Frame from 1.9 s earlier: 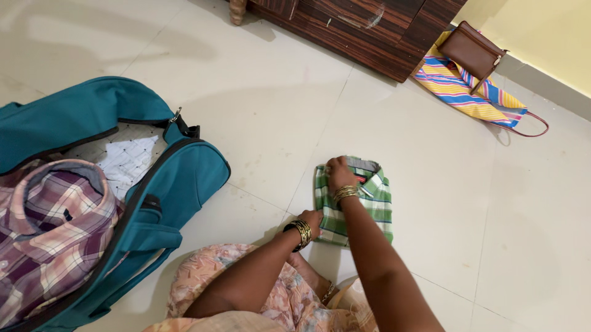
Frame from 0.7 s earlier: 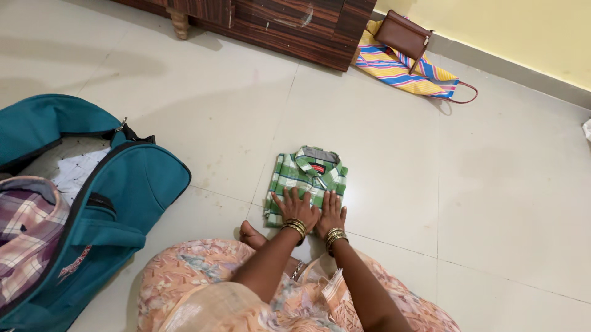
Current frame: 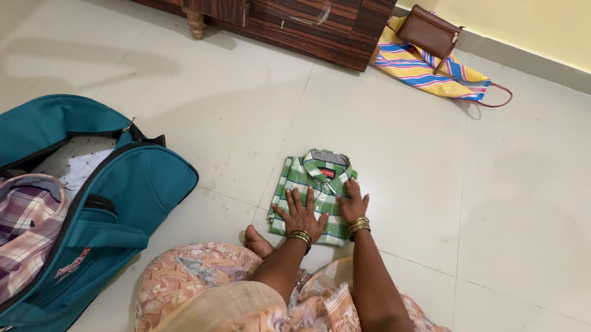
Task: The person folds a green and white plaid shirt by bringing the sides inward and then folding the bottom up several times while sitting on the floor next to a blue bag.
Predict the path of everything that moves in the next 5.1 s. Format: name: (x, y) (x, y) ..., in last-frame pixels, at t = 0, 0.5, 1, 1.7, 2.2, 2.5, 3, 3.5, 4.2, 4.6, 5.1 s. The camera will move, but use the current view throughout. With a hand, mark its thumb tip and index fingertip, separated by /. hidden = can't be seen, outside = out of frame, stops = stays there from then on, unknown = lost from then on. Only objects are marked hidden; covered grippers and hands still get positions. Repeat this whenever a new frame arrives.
green and white plaid shirt: (313, 197) (313, 198) (313, 198) (314, 195) (315, 193) (312, 192) (329, 196) (332, 189) (332, 194) (345, 202) (347, 198)
right hand: (340, 196)/(349, 181) (323, 195)/(317, 182) (323, 195)/(315, 185) (286, 183)/(300, 164) (329, 196)/(343, 181) (324, 189)/(345, 173) (337, 210)/(367, 199) (332, 219)/(362, 207) (342, 234)/(357, 211) (360, 236)/(364, 227) (372, 229)/(390, 229)

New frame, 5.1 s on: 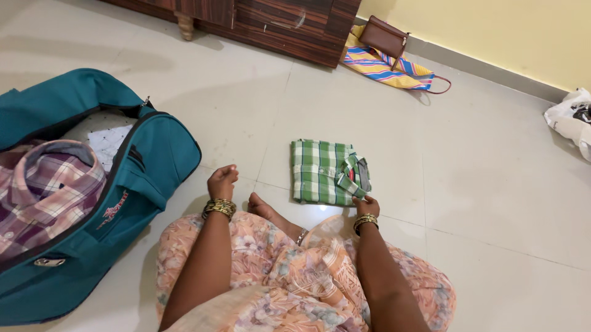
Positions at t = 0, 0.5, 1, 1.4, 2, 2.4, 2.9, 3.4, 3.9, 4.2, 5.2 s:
green and white plaid shirt: (328, 172) (327, 171) (326, 173) (328, 172) (274, 158) (274, 162) (276, 164) (281, 168) (301, 169) (303, 163) (307, 158)
left hand: (235, 170)/(235, 169) (247, 163)/(248, 163) (249, 164)/(249, 164) (250, 164)/(251, 165) (208, 158)/(209, 161) (215, 158)/(218, 162) (268, 183)/(252, 172) unknown
right hand: (351, 195)/(365, 195) (347, 195)/(371, 195) (343, 197)/(361, 199) (349, 190)/(361, 190) (234, 161)/(234, 149) (301, 195)/(303, 180) (289, 176)/(307, 168) (364, 160)/(360, 161) (384, 184)/(388, 180) (339, 198)/(344, 179) (366, 183)/(381, 172)

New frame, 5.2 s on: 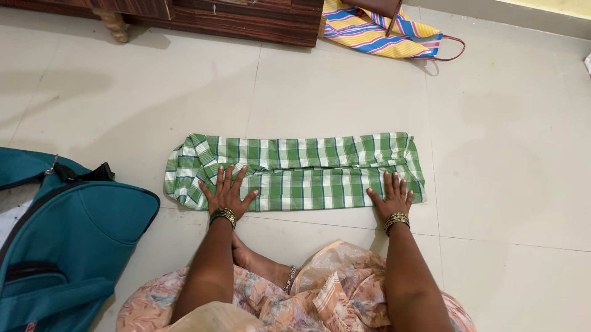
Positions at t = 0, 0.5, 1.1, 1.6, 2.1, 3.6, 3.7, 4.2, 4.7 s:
green and white plaid shirt: (294, 172) (296, 173) (299, 172) (296, 176) (295, 177) (310, 186) (310, 185) (309, 185) (301, 181)
left hand: (257, 191)/(244, 167) (259, 193)/(246, 169) (259, 192)/(245, 169) (256, 194)/(237, 167) (255, 194)/(235, 169) (298, 176)/(287, 159) (306, 173)/(292, 155) (237, 158)/(223, 141) (242, 158)/(222, 137)
right hand: (368, 191)/(387, 172) (268, 195)/(280, 170) (372, 175)/(392, 158) (378, 183)/(402, 169) (309, 169)/(317, 149) (303, 179)/(311, 161) (304, 178)/(311, 159) (304, 179)/(313, 160) (304, 176)/(316, 158)

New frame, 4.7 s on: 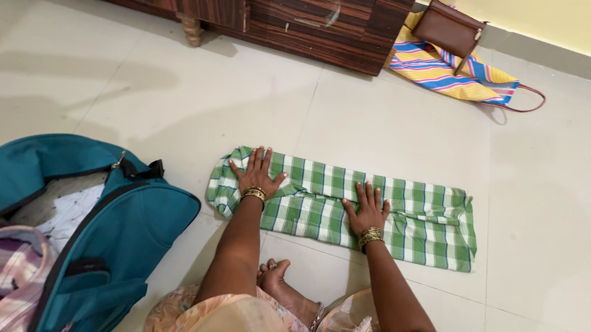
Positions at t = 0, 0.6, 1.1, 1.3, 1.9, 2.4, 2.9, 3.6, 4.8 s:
left hand: (285, 173)/(269, 149) (285, 173)/(269, 148) (287, 173)/(271, 149) (287, 173)/(271, 149) (287, 173)/(272, 149) (288, 171)/(273, 148) (287, 171)/(265, 145) (289, 172)/(265, 144) (282, 201)/(271, 168)
right hand: (344, 202)/(359, 185) (319, 182)/(328, 168) (353, 181)/(359, 171) (362, 183)/(369, 172) (404, 188)/(409, 181) (447, 193)/(452, 186) (446, 195)/(456, 188) stops

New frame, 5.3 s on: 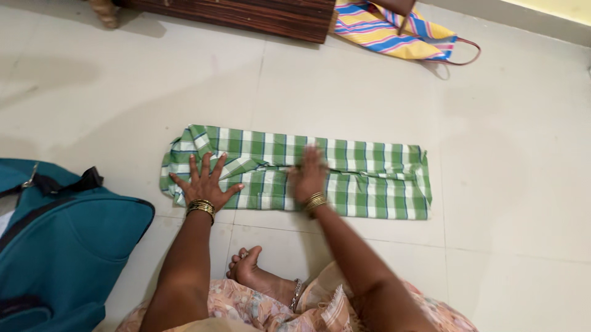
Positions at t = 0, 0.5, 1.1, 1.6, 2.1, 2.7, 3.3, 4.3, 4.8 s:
green and white plaid shirt: (297, 173) (294, 174) (296, 178) (294, 189) (297, 186) (295, 185) (297, 186) (304, 192) (301, 195)
left hand: (243, 187)/(223, 155) (244, 188)/(225, 157) (243, 193)/(223, 162) (242, 206)/(221, 174) (243, 205)/(221, 172) (240, 205)/(219, 174) (241, 206)/(220, 174) (233, 208)/(211, 176) (219, 185)/(199, 167)
right hand: (292, 168)/(308, 147) (366, 186)/(391, 171) (397, 194)/(426, 182) (398, 201)/(424, 188) (398, 195)/(423, 181) (411, 179)/(416, 178) (413, 179)/(420, 180) (323, 194)/(336, 170) (323, 193)/(338, 168)

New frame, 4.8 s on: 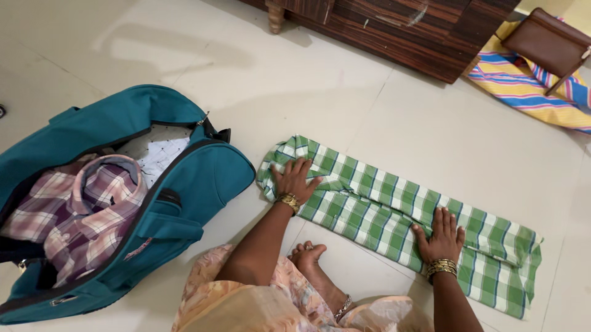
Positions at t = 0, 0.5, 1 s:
left hand: (322, 180)/(310, 160) (321, 158)/(298, 136) (318, 148)/(295, 131)

